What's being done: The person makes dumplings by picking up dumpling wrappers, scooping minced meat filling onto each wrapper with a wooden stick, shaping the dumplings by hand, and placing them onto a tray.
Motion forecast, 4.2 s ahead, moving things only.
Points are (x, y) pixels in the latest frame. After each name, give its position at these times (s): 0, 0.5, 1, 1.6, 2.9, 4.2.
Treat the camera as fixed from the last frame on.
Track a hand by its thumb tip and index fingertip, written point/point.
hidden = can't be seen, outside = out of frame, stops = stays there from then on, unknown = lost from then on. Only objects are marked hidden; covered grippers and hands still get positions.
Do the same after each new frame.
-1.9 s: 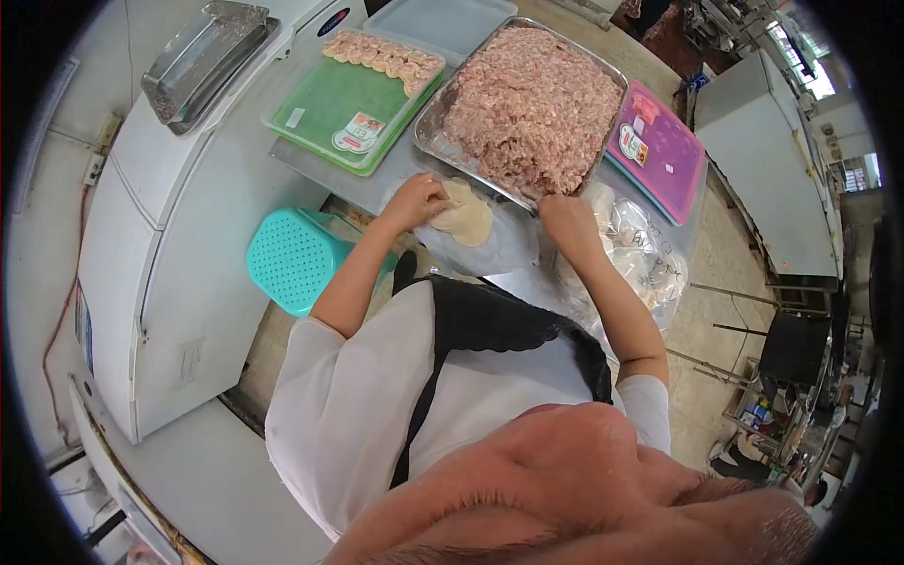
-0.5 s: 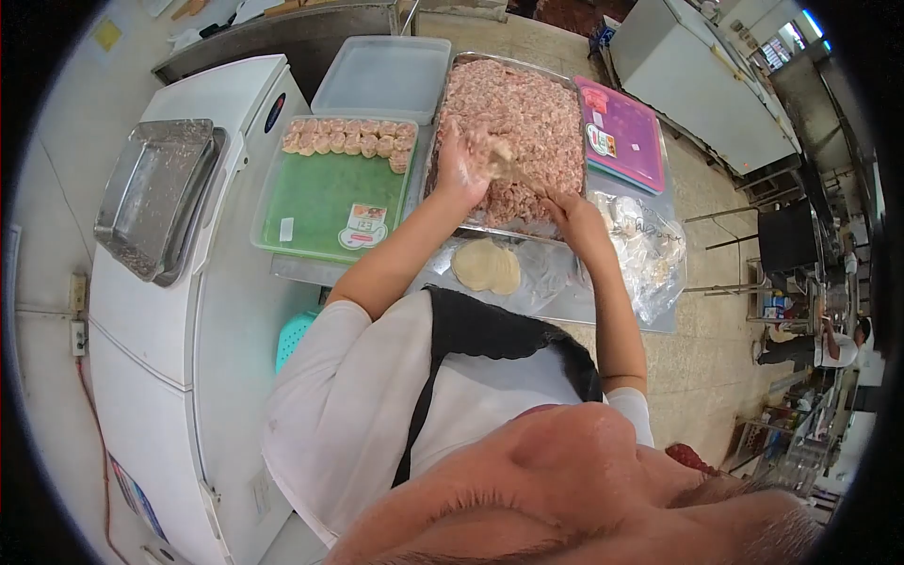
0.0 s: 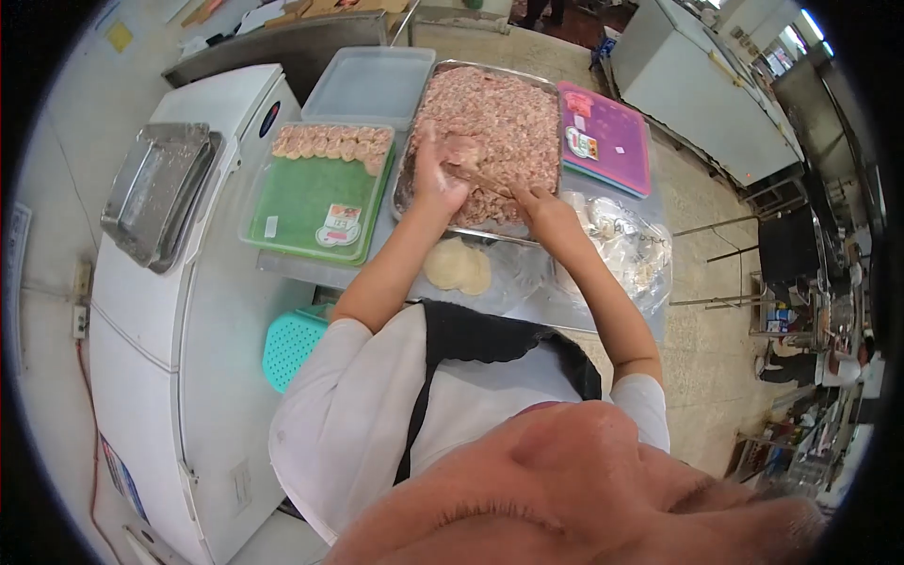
wooden stick: (483, 182) (533, 208) (522, 192) (540, 195) (526, 198) (426, 197)
round dumpling wrapper: (458, 155) (469, 195) (457, 187) (470, 182) (456, 173) (403, 176)
left hand: (430, 129)/(458, 131) (499, 218)/(511, 188) (494, 194)/(482, 185) (503, 196)/(497, 181) (470, 194)/(469, 154) (410, 199)/(406, 173)
right hand: (518, 207)/(519, 193) (561, 230)/(551, 220) (552, 208)/(548, 193) (575, 214)/(573, 198) (549, 221)/(550, 216) (464, 218)/(467, 205)

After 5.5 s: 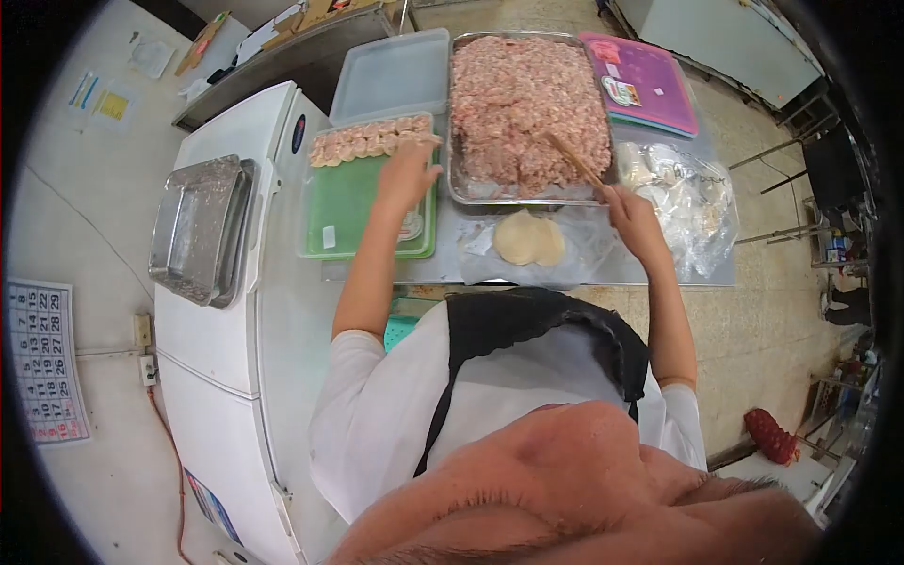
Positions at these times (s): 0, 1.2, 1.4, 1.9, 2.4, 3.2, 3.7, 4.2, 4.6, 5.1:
wooden stick: (575, 161) (579, 188) (558, 193) (546, 176) (530, 156) (568, 160) (594, 152) (606, 158) (594, 172) (590, 160)
round dumpling wrapper: hidden (521, 234) (516, 232) (434, 194) (450, 152) (515, 150) (552, 152) (565, 150) (557, 160) (531, 148)
left hand: (433, 171)/(429, 142) (516, 241)/(511, 234) (502, 222)/(499, 219) (416, 186)/(426, 174) (427, 145)/(442, 134) (475, 136)/(502, 127) (571, 163)/(541, 113) (582, 162)/(554, 97) (580, 179)/(577, 153) (558, 160)/(528, 138)
right hand: (607, 192)/(605, 203) (604, 179)/(608, 180) (571, 194)/(580, 193) (534, 196)/(539, 194) (539, 163)/(545, 181) (603, 178)/(599, 162) (633, 170)/(625, 181) (640, 165)/(633, 177) (628, 182)/(617, 176) (619, 163)/(614, 155)

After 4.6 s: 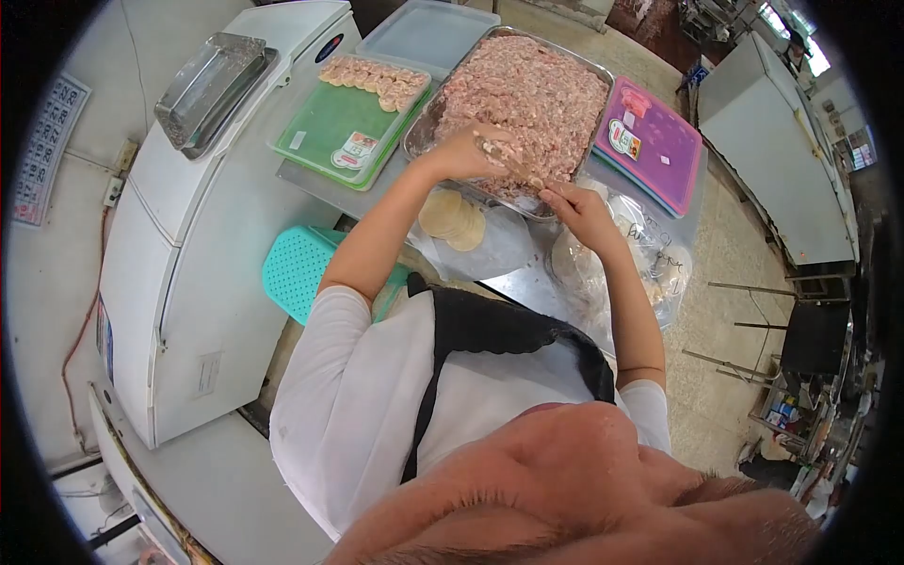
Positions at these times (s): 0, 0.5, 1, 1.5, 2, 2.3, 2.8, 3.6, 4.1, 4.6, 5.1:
wooden stick: (520, 172) (541, 172) (511, 151) (421, 125) (504, 181) (505, 176) (505, 194) hidden hidden (462, 131) (477, 140)
round dumpling wrapper: (490, 147) (483, 133) (470, 134) (405, 108) (354, 101) (372, 99) stops
round dumpling wrapper: hidden hidden hidden hidden hidden hidden hidden (436, 194) (369, 132) (406, 116) (448, 121)
left hand: (503, 173)/(515, 150) (499, 152)/(488, 125) (482, 157)/(482, 127) (409, 132)/(417, 104) (354, 110)/(352, 88) (374, 102)/(370, 75) (403, 148)/(410, 123) (433, 186)/(428, 183) (362, 123)/(369, 111) (391, 101)/(407, 97) (413, 82)/(454, 84)
right hand: (548, 195)/(545, 189) (567, 188)/(569, 180) (551, 174)/(554, 168) (442, 149)/(449, 144) (502, 203)/(506, 199) (503, 196)/(507, 195) (529, 203)/(535, 206) (528, 194)/(533, 198) (470, 179)/(476, 184) (466, 142)/(465, 165) (484, 168)/(495, 157)

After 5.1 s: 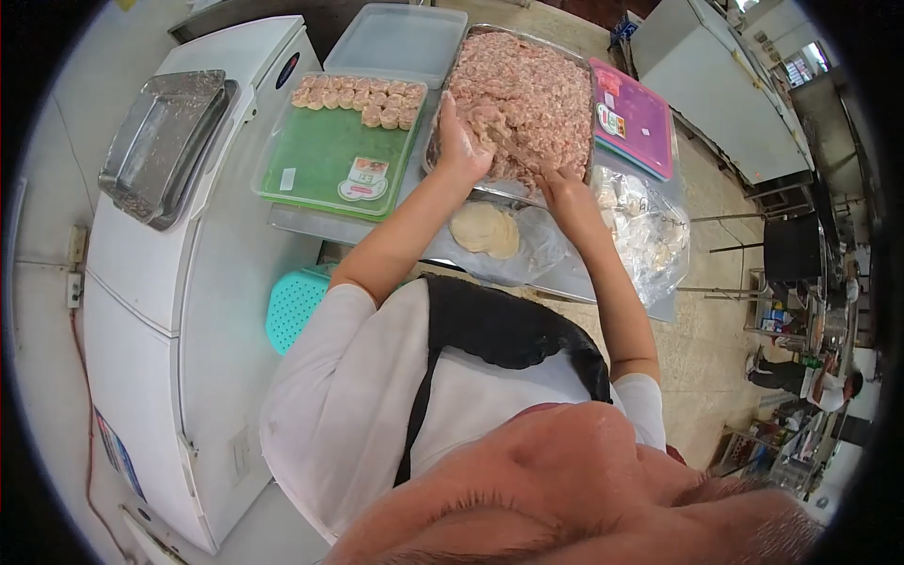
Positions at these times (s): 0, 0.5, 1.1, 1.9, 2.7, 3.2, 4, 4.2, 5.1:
wooden stick: (525, 153) (573, 141) (573, 171) (564, 168) (490, 138) (423, 133) (548, 198) (552, 196) (564, 205)
round dumpling wrapper: (482, 134) (510, 132) (535, 153) (541, 157) (450, 126) (397, 120) (354, 115) (356, 114) hidden
left hand: (439, 97)/(480, 95) (507, 106)/(505, 96) (547, 172)/(539, 139) (552, 168)/(548, 150) (462, 144)/(461, 122) (410, 143)/(414, 117) (357, 122)/(344, 91) (360, 122)/(348, 92) (496, 226)/(489, 216)
right hand: (540, 180)/(544, 167) (599, 161)/(589, 157) (596, 178)/(589, 178) (594, 185)/(587, 173) (529, 160)/(532, 148) (454, 156)/(457, 142) (555, 228)/(550, 221) (559, 220)/(551, 221) (587, 216)/(587, 216)

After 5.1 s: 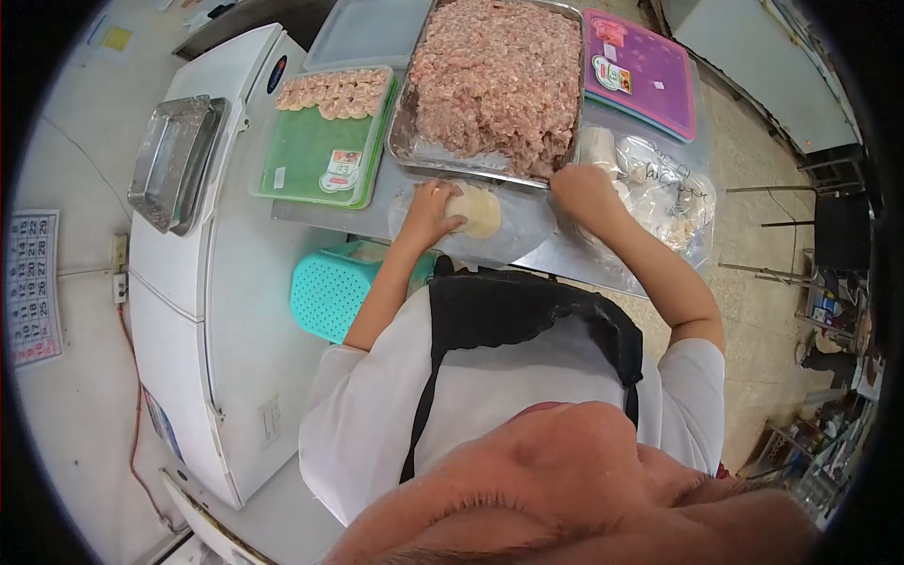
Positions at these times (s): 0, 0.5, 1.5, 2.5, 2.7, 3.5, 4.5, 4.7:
wooden stick: (538, 178) (551, 175) (521, 170) (479, 137) (473, 133) (465, 120) (521, 148) (530, 125)
round dumpling wrapper: (468, 210) (454, 202) (423, 196) (423, 138) (435, 118) (433, 105) (482, 129) (484, 121)
left hand: (462, 207)/(454, 196) (439, 196)/(439, 191) (420, 186)/(418, 180) (398, 118)/(423, 107) (391, 94)/(432, 81) (392, 74)/(433, 74) (487, 151)/(498, 120) (498, 140)/(487, 123)
right hand: (565, 189)/(567, 189) (580, 176)/(582, 175) (544, 179)/(550, 186) (481, 135)/(478, 154) (490, 151)/(493, 150) (495, 145)/(497, 130) (552, 161)/(544, 158) (569, 144)/(566, 129)

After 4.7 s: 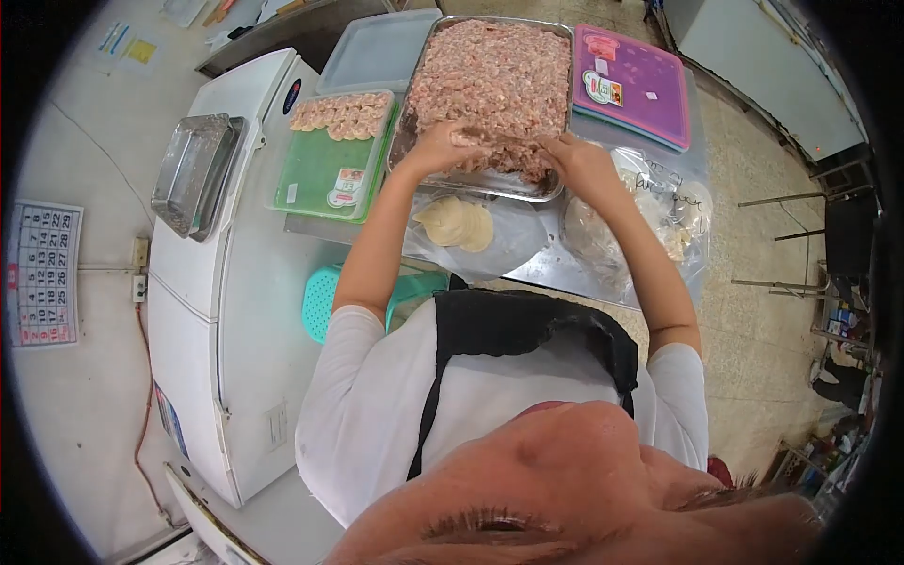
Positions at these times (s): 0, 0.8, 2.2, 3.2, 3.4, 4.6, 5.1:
wooden stick: (508, 140) (504, 149) (427, 180) (529, 164) (534, 146) (511, 183) (530, 167)
round dumpling wrapper: (469, 138) (464, 140) (283, 173) (325, 133) stops
round dumpling wrapper: hidden hidden hidden hidden hidden (427, 214) (389, 199)
left hand: (482, 156)/(474, 141) (475, 155)/(467, 129) (289, 176)/(274, 152) (333, 150)/(325, 124) (398, 184)/(400, 164) (423, 201)/(419, 194) (392, 195)/(381, 192)
right hand: (546, 156)/(544, 141) (534, 172)/(534, 162) (428, 199)/(439, 193) (540, 160)/(563, 166) (554, 148)/(558, 150) (533, 188)/(536, 188) (551, 166)/(560, 172)

